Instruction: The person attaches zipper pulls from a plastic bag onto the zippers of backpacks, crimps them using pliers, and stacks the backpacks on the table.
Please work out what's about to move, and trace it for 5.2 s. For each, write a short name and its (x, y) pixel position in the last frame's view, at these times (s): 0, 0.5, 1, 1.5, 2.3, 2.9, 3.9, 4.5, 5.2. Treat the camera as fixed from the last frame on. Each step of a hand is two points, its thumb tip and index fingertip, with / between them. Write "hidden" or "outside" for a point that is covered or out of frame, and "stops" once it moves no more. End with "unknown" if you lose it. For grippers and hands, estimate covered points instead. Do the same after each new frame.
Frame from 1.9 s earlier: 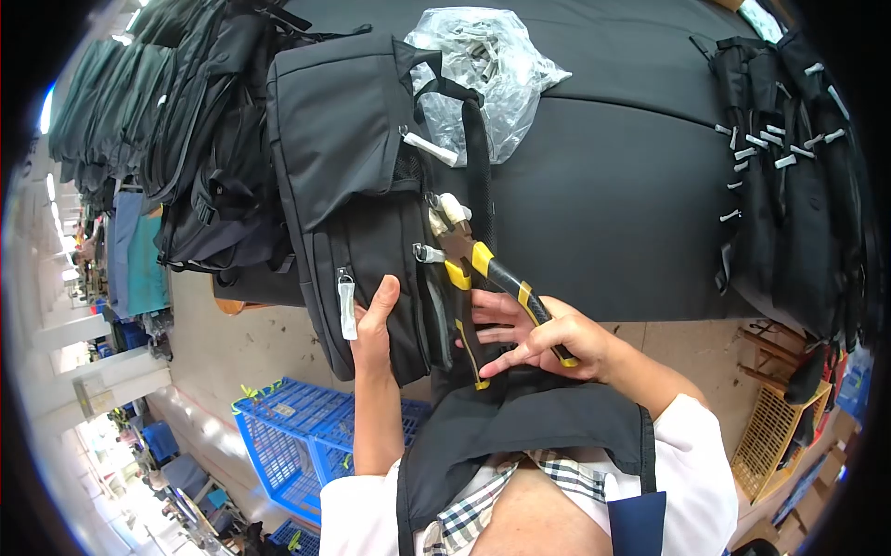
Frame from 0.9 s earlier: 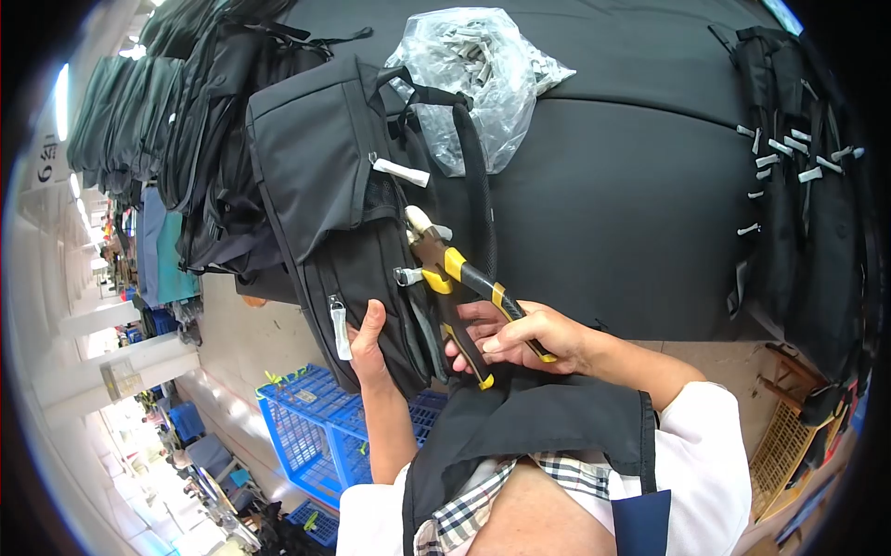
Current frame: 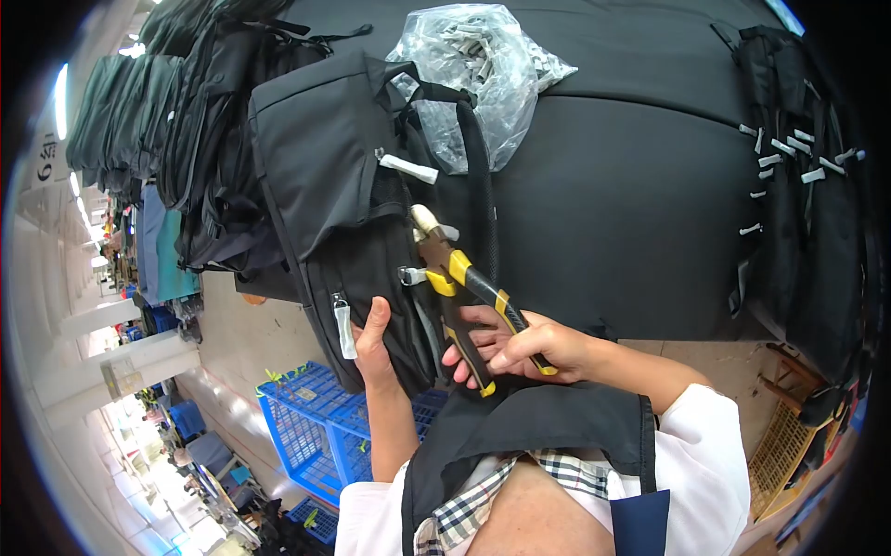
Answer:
black backpack: (348, 220) (356, 219) (368, 222) (365, 219) (374, 217) (379, 217) (348, 254) (349, 257) (372, 236)
yellow and black pliers: (451, 272) (464, 263) (438, 230) (437, 213) (441, 215) (437, 227) (472, 398) stops
left hand: (383, 298)/(355, 269) (387, 297)/(359, 270) (412, 297)/(394, 267) (422, 307)/(410, 277) (424, 309)/(419, 295) (419, 305)/(408, 286) (428, 314)/(437, 302) stops
right hand: (509, 366)/(454, 323) (536, 366)/(474, 298) (512, 327)/(462, 272) (518, 292)/(461, 252) (507, 309)/(442, 279) (511, 331)/(451, 278) (468, 248)/(462, 228) (459, 244)/(462, 239) (483, 234)/(475, 226)

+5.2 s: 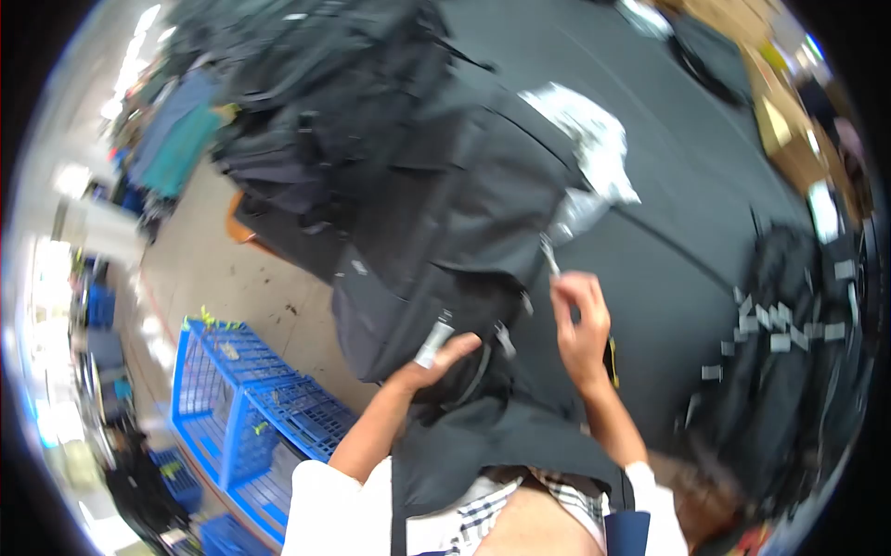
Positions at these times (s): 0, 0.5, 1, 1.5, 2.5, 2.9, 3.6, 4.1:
black backpack: (452, 243) (443, 242) (434, 254) (418, 264) (257, 225) (409, 157) (403, 128) (410, 125)
left hand: (475, 338)/(471, 327) (475, 343)/(473, 337) (477, 355)/(476, 355) (453, 378)/(455, 363) (464, 348)/(422, 242) (384, 245)/(298, 205) (371, 228)/(317, 196) (387, 226)/(336, 192)
right hand: (559, 289)/(558, 280) (551, 253)/(552, 243) (549, 269)/(554, 266) (545, 253)/(543, 232) (524, 287)/(536, 251) (517, 284)/(513, 267) (569, 159)/(567, 154) (586, 148)/(584, 151)

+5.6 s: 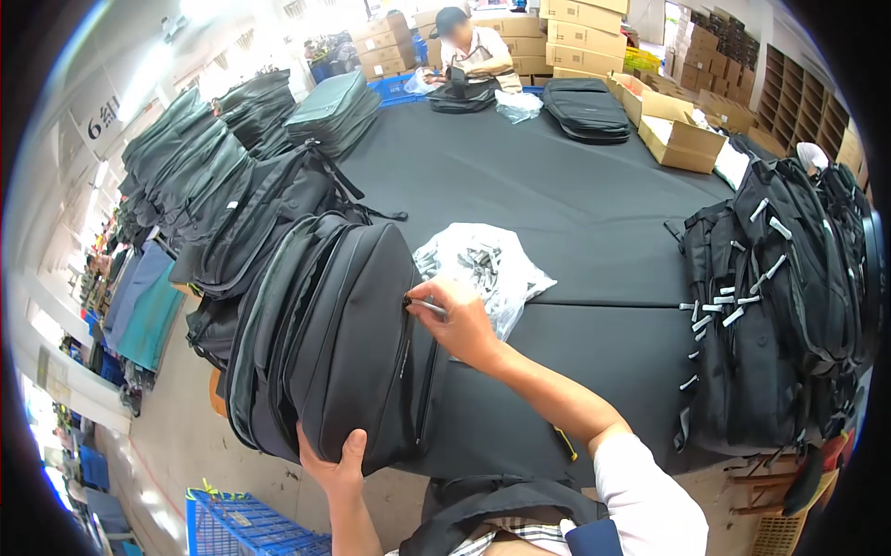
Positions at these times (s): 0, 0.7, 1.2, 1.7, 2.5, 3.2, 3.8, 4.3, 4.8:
black backpack: (334, 341) (335, 340) (331, 341) (330, 359) (325, 349) (323, 350) (321, 351) stops
white-wrapped zipper pull: (426, 306) (414, 348) (459, 392) (459, 392) (459, 392) (459, 392) (459, 392) (462, 395) (462, 400)
white-wrapped zipper pull: hidden hidden hidden (459, 392) (424, 321) (410, 333) hidden hidden (383, 354)
left hand: (359, 430)/(318, 401) (363, 428)/(316, 408) (357, 419)/(310, 400) (361, 419)/(312, 400) (362, 420)/(313, 402) (362, 424)/(315, 399) (353, 423)/(316, 394) (344, 427)/(306, 393) (315, 421)/(266, 395)
right hand: (414, 305)/(417, 295) (404, 350)/(400, 336) (437, 403)/(432, 379) (453, 403)/(448, 402) (411, 331)/(409, 315) (397, 337)/(390, 325) (439, 402)/(425, 384) (478, 409)/(460, 400) (466, 402)/(464, 392)

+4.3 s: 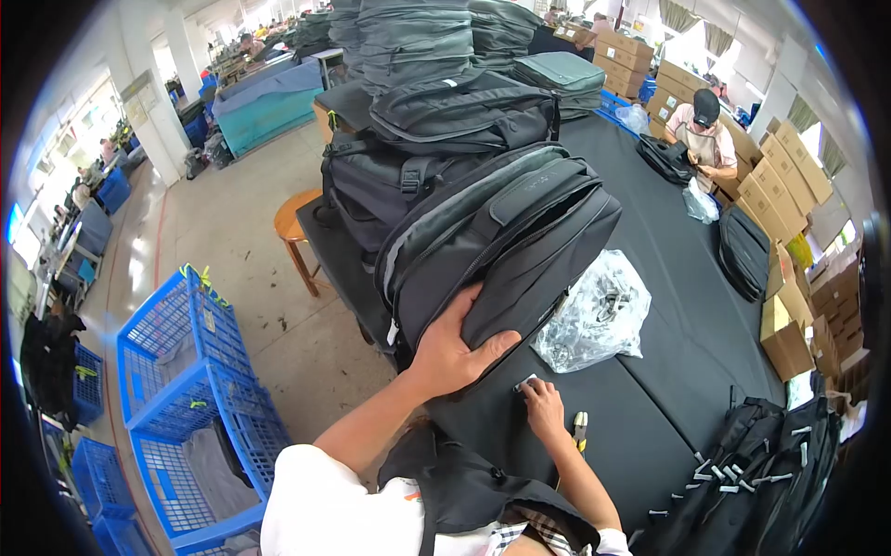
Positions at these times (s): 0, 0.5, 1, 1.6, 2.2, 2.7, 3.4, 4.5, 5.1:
black backpack: (490, 257) (486, 254) (473, 277) (468, 285) (486, 258) (479, 251) stops
white-wrapped zipper pull: (526, 382) (522, 385) (509, 381) (470, 373) hidden hidden hidden (495, 339) (497, 328)
left hand: (516, 338)/(488, 283) (484, 313)/(443, 254) (481, 325)/(441, 266) (475, 330)/(443, 276) (473, 329)/(450, 283) (475, 323)/(456, 275) (517, 383)/(524, 366) (501, 337)/(506, 333) (504, 323)/(505, 330)
right hand: (528, 402)/(522, 384) (523, 389)/(530, 380) (514, 373)/(510, 361) (471, 374)/(473, 368) (461, 379)/(466, 379) (492, 353)/(497, 344) (513, 336)/(519, 329) (497, 344)/(514, 325) (559, 471)/(596, 458)

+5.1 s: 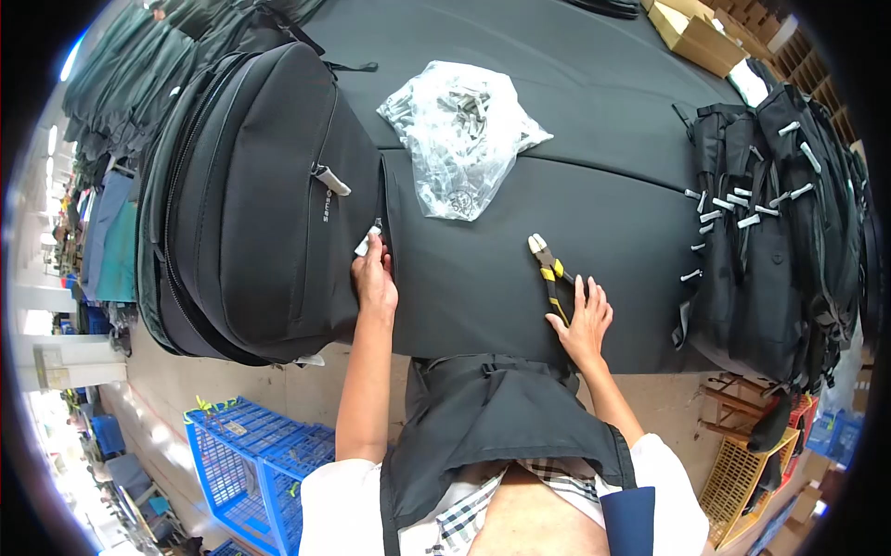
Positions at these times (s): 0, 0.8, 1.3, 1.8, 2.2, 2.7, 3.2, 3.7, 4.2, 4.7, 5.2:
black backpack: (265, 208) (265, 208) (265, 208) (265, 208) (265, 208) (265, 208) (265, 208) (265, 208) (265, 208) (255, 235) (245, 215)
yellow and black pliers: (553, 271) (409, 273) (405, 267) (399, 264) (396, 259) (402, 262) (406, 260) (406, 260) (423, 271) (400, 258) (411, 229)
white-wrapped zipper pull: (369, 240) (372, 242) (374, 241) (374, 241) (373, 241) (382, 243) (384, 245) (385, 244) (356, 256) (271, 294) (271, 294)
left hand: (369, 232)/(379, 235) (371, 237)/(385, 234) (371, 238)/(389, 243) (370, 237)/(388, 241) (368, 237)/(387, 241) (385, 246)/(385, 232) (393, 250)/(388, 233) (394, 250)/(388, 232) (395, 282)/(363, 235) (248, 220)/(185, 150) (208, 316)/(157, 268)
right hand: (554, 313)/(580, 276) (425, 330)/(415, 312) (417, 322)/(409, 296) (402, 307)/(399, 288) (403, 299)/(396, 280) (407, 314)/(399, 290) (416, 313)/(403, 285) (417, 313)/(404, 290) (412, 314)/(397, 293) (407, 313)/(401, 287) (432, 299)/(406, 252)

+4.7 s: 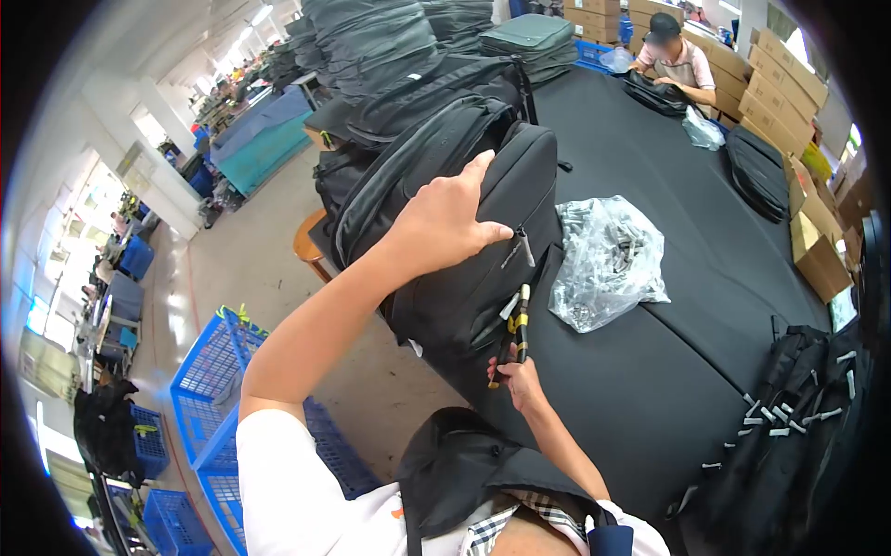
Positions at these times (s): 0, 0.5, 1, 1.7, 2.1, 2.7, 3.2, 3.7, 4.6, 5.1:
yellow and black pliers: (518, 325) (541, 310) (450, 344) (437, 339) (464, 328) (480, 318) (479, 319) (476, 321) (474, 347) (531, 370)
left hand: (498, 230)/(479, 156) (417, 261)/(403, 203) (420, 252)/(409, 206) (419, 265)/(408, 216) (433, 272)/(422, 221) (434, 289)/(441, 254) (432, 291)/(439, 259) (429, 295)/(441, 261) (430, 289)/(438, 249) (424, 310)/(417, 276)
right hand: (500, 366)/(505, 346) (530, 365)/(530, 323) (440, 427)/(434, 350) (411, 411)/(424, 347) (442, 408)/(450, 342) (466, 400)/(470, 334) (464, 396)/(472, 333) (449, 387)/(450, 336) (458, 421)/(467, 352) (528, 411)/(540, 373)

